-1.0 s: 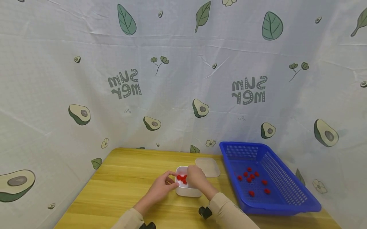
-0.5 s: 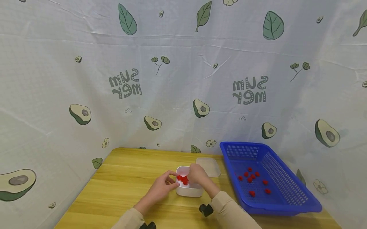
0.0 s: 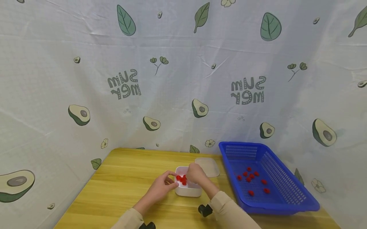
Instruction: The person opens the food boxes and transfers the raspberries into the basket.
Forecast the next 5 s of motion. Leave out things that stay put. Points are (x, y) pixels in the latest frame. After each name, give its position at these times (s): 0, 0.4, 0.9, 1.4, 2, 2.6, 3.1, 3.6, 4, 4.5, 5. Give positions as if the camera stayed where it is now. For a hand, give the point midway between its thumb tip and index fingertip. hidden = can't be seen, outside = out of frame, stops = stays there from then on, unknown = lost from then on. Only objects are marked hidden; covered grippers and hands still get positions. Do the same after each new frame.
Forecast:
red raspberry: (185, 176) (183, 176) (181, 174) (183, 169) (193, 160) (212, 154) (227, 154) (236, 159) (240, 165) (233, 164) (233, 164)
right hand: (195, 178) (191, 176) (190, 174) (192, 170) (203, 161) (221, 155) (238, 156) (249, 162) (253, 166) (243, 164) (225, 162)

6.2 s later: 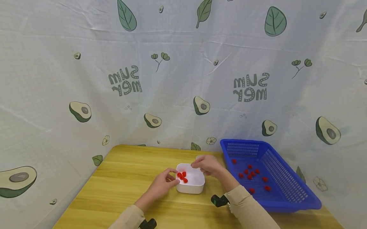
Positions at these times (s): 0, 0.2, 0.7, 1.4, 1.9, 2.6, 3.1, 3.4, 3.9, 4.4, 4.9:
red raspberry: (185, 181) (185, 181) (185, 181) (185, 181) (185, 182) (186, 180) (188, 173) (193, 169) (202, 164) (218, 158) (232, 153)
right hand: (198, 168) (196, 170) (192, 176) (192, 181) (191, 182) (190, 180) (194, 175) (199, 171) (208, 166) (225, 159) (239, 154)

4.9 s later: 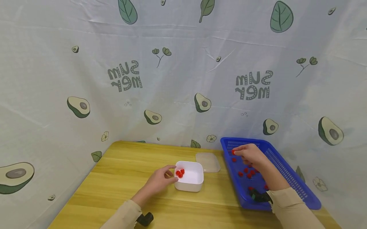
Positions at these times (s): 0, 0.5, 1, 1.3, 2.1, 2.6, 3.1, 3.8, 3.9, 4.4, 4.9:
red raspberry: (233, 152) (242, 154) (245, 157) (243, 161) hidden hidden hidden hidden hidden hidden hidden
right hand: (240, 153) (250, 156) (252, 161) (252, 160) (233, 157) (218, 158) (202, 164) (192, 170) (191, 171) (188, 173) (189, 177)

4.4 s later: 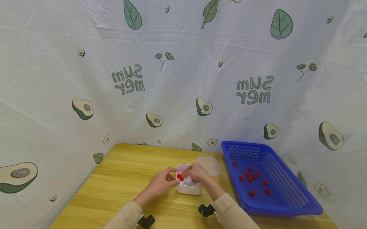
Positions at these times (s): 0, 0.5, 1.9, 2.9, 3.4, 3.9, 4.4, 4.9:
red raspberry: (182, 179) (182, 179) (183, 178) (182, 175) (193, 166) (213, 157) (231, 155) (243, 161)
right hand: (189, 176) (190, 179) (192, 180) (191, 176) (200, 168) (221, 159) (239, 157) (253, 164)

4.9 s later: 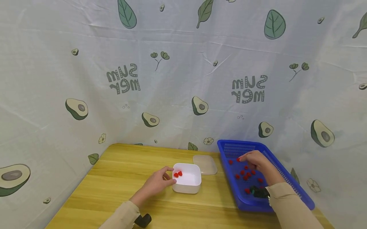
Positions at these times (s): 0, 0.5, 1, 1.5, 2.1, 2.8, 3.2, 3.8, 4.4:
red raspberry: (239, 159) (244, 165) (244, 166) hidden hidden (246, 168) stops
right hand: (248, 162) (255, 169) (255, 168) (237, 160) (216, 159) (199, 164) (194, 168) (188, 171) (188, 174)

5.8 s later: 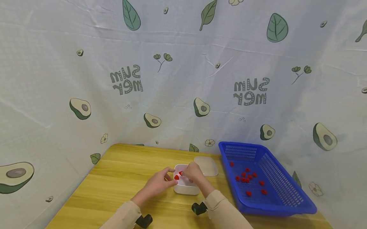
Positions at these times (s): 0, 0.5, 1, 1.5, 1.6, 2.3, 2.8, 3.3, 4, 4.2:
red raspberry: (181, 173) (184, 169) (194, 164) (207, 160) (209, 159) (228, 158) (237, 160) (242, 165) (241, 166) (233, 170)
right hand: (190, 176) (192, 172) (202, 168) (216, 164) (218, 163) (238, 163) (250, 164) (253, 170) (252, 168) (245, 167)

